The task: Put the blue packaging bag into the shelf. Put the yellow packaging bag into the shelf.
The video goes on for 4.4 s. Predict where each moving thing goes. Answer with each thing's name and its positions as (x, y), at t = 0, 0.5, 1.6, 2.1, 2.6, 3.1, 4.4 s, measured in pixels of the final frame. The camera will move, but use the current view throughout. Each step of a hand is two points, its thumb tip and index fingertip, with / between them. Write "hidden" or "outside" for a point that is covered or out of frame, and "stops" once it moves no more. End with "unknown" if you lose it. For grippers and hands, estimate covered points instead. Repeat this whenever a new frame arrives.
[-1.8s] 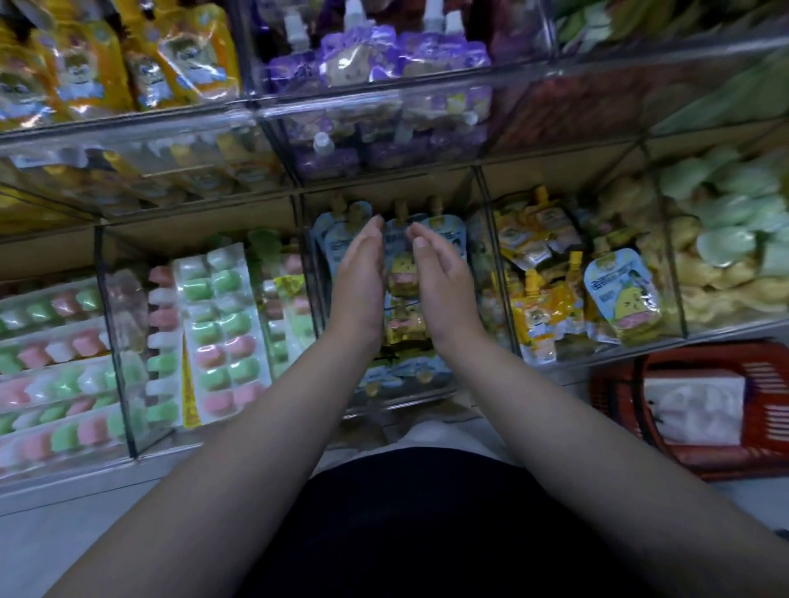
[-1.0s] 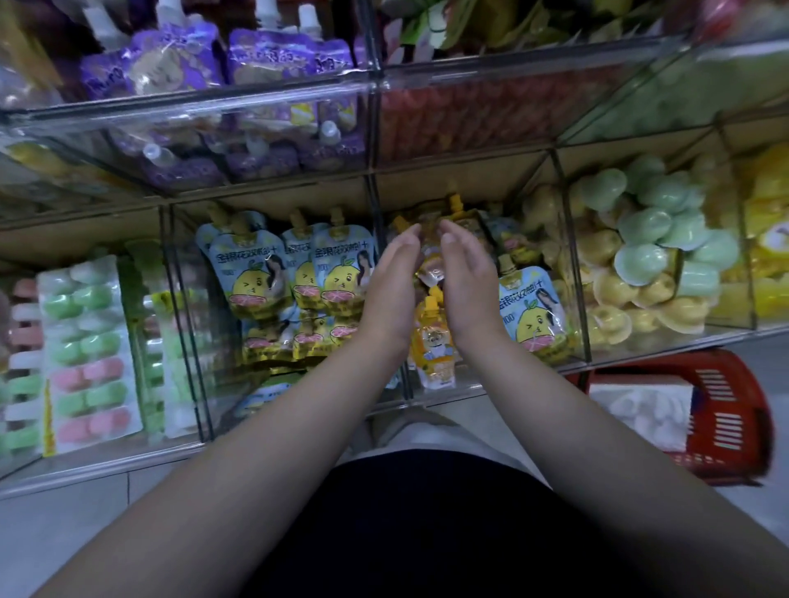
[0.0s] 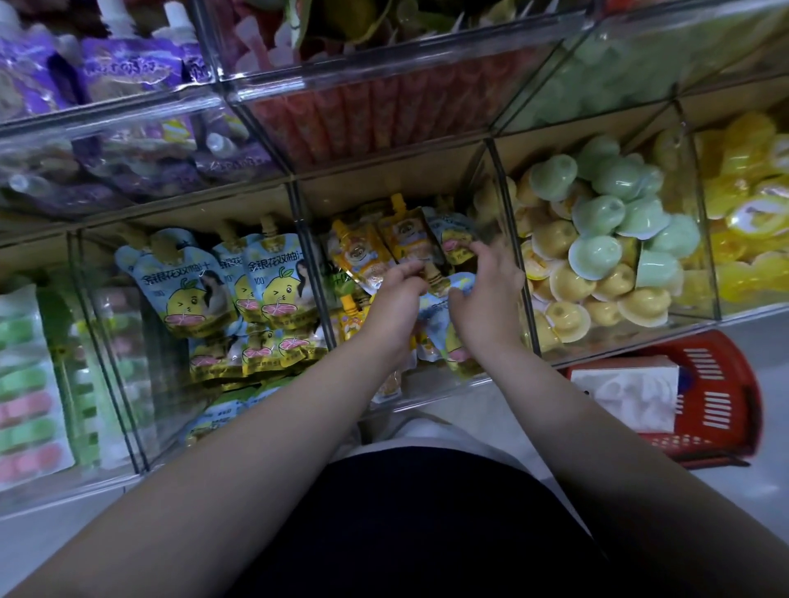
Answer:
blue spouted drink pouch: (446, 323) (447, 327) (271, 295) (240, 297) (239, 312) stops
left hand: (423, 287)/(428, 261) (418, 290)/(426, 258) (239, 271)/(250, 272) (207, 293)/(220, 274) (215, 302)/(210, 283) (176, 288)/(189, 263) (285, 231)/(291, 195)
right hand: (454, 286)/(473, 243) (453, 276)/(449, 274) (286, 267)/(287, 268) (249, 296)/(273, 264) (248, 309)/(276, 261) (210, 277)/(217, 265) (357, 216)/(344, 187)

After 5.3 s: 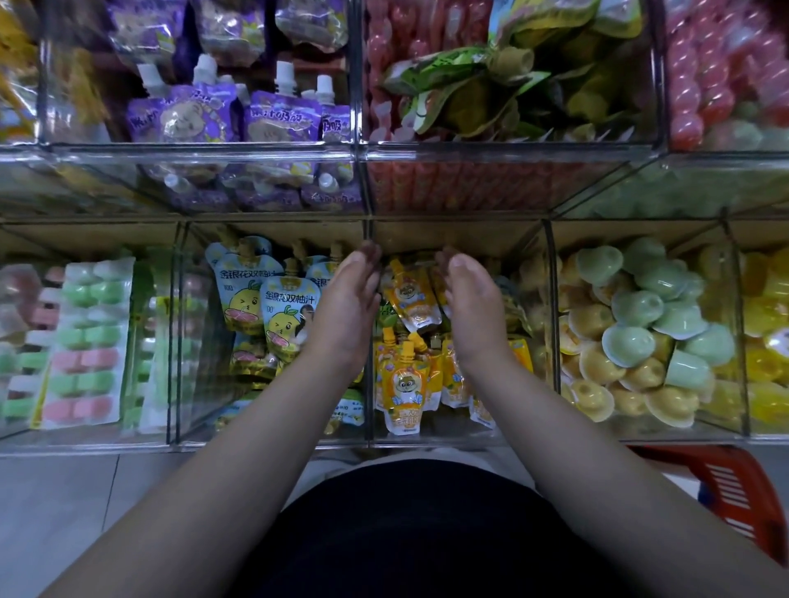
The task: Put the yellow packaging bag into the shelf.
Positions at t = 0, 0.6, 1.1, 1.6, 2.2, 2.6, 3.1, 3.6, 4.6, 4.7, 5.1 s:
yellow spouted jelly pouch: (412, 298) (413, 299) (424, 311) (423, 303) (367, 304) (281, 294) (149, 284) (58, 230) outside outside (32, 84)
left hand: (362, 254)/(373, 238) (405, 277)/(423, 271) (412, 290)/(422, 286) (401, 295)/(405, 281) (335, 289)/(345, 284) (225, 268)/(236, 270) (73, 257)/(79, 264) outside outside outside outside
right hand: (452, 260)/(443, 248) (419, 276)/(414, 280) (438, 291)/(437, 291) (444, 282)/(447, 279) (383, 274)/(376, 287) (288, 255)/(291, 279) (142, 242)/(143, 269) (44, 196)/(37, 213) outside outside (23, 76)/(9, 35)

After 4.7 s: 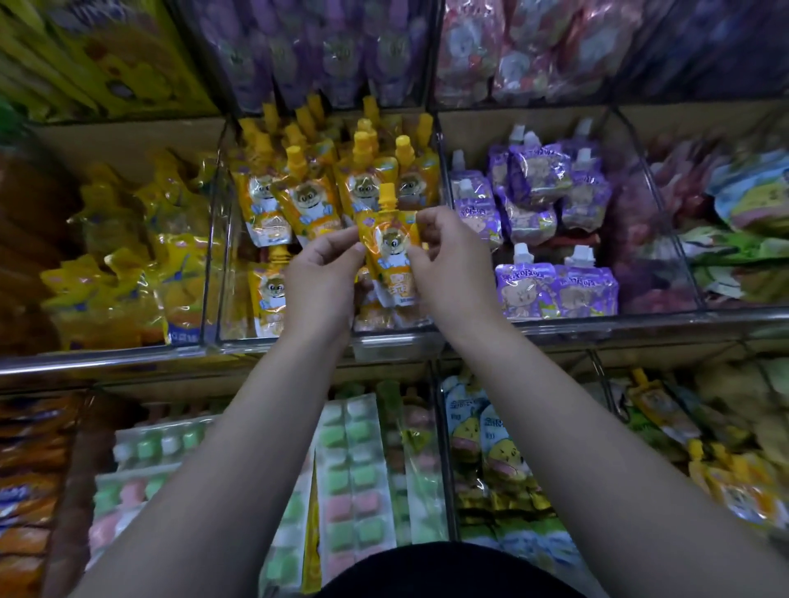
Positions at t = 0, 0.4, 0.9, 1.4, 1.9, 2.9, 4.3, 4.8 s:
yellow spouted jelly pouch: (391, 252) (397, 269) (401, 279) (402, 284) (420, 285) stops
yellow spouted jelly pouch: (653, 513) (653, 513) (653, 513) (653, 513) (653, 513) (653, 513) (662, 503) (650, 473)
left hand: (360, 244)/(365, 228) (372, 261)/(380, 245) (397, 292)/(393, 287) (380, 249)/(377, 233) (378, 264)/(395, 240) unknown
right hand: (408, 237)/(412, 212) (421, 268)/(415, 241) (397, 289)/(402, 289) (411, 267)/(404, 248) (472, 276)/(453, 260) unknown

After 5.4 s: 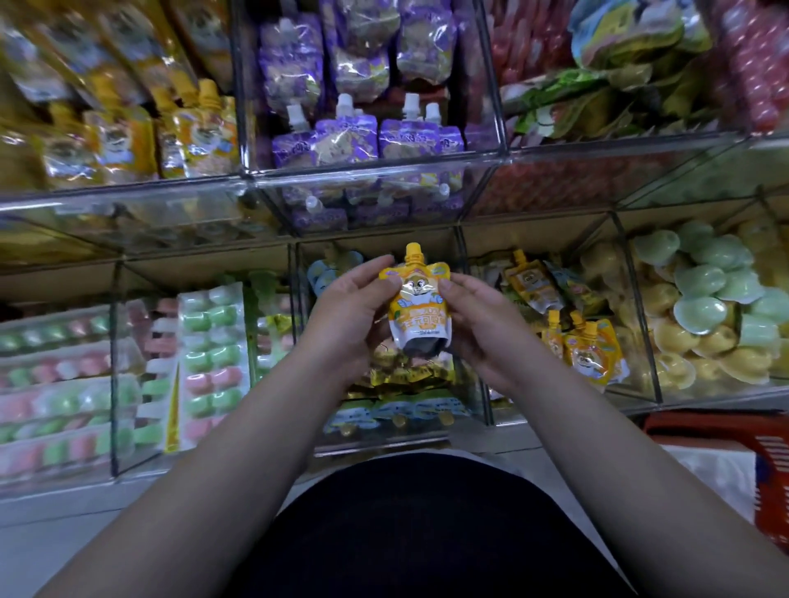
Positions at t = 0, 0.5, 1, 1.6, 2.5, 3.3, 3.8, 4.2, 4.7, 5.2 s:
yellow spouted jelly pouch: (418, 306) (314, 252) (217, 148) (204, 106) (198, 115) stops
left hand: (399, 277)/(398, 257) (266, 215)/(275, 211) (156, 134)/(153, 107) (167, 107)/(158, 78) (87, 64)/(109, 33) (342, 163)/(346, 128) (461, 233)/(472, 204) (485, 270)/(497, 248) (510, 293)/(519, 278) (534, 317)/(534, 318)
right hand: (432, 282)/(420, 281) (315, 238)/(302, 235) (213, 133)/(220, 114) (205, 103)/(217, 72) (187, 43)/(196, 28) (425, 166)/(407, 147) (529, 232)/(507, 221) (535, 267)/(521, 257) (547, 293)/(535, 285) (552, 319)/(555, 315)

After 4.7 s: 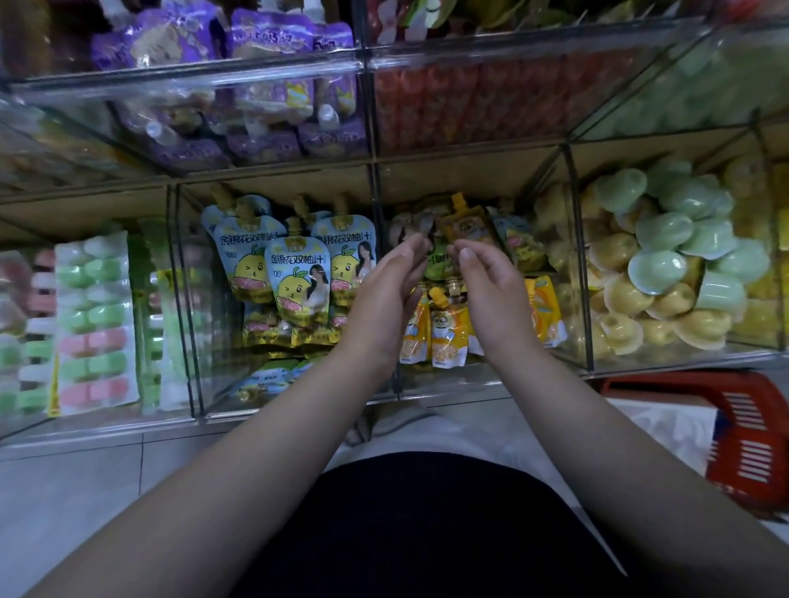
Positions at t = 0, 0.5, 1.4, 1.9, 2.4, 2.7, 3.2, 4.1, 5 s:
yellow spouted jelly pouch: hidden (480, 314) (478, 320) (431, 297) (353, 272) (280, 242) (122, 201) outside outside
left hand: (411, 249)/(428, 231) (454, 276)/(462, 276) (443, 306)/(458, 295) (402, 287)/(409, 258) (332, 275)/(326, 226) (255, 243)/(251, 190) (89, 206)/(88, 143) outside outside
right hand: (461, 249)/(452, 239) (481, 278)/(490, 272) (464, 294)/(476, 301) (453, 259)/(438, 252) (387, 232)/(366, 225) (314, 199)/(298, 190) (151, 166)/(142, 173) outside outside

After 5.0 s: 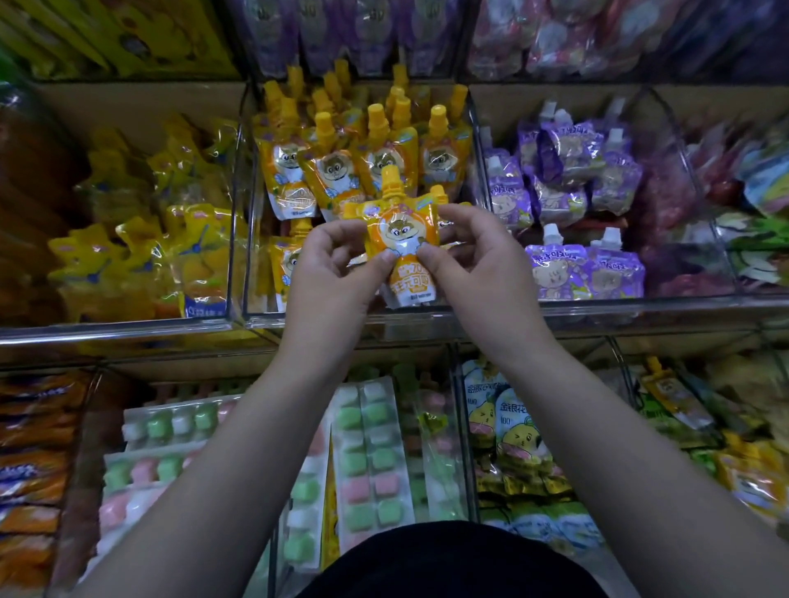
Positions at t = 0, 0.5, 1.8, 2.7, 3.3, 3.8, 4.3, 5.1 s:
left hand: (390, 250)/(368, 225) (402, 258)/(382, 214) (399, 250)/(408, 214) (599, 309)/(574, 263) (690, 342)/(657, 300) (742, 367)/(701, 330) (728, 379)/(708, 351) (731, 417)/(687, 391)
right hand: (422, 239)/(435, 201) (406, 253)/(428, 216) (514, 258)/(475, 233) (711, 319)/(638, 289) outside/(727, 324) outside/(767, 352) outside/(762, 369) (776, 418)/(729, 401)

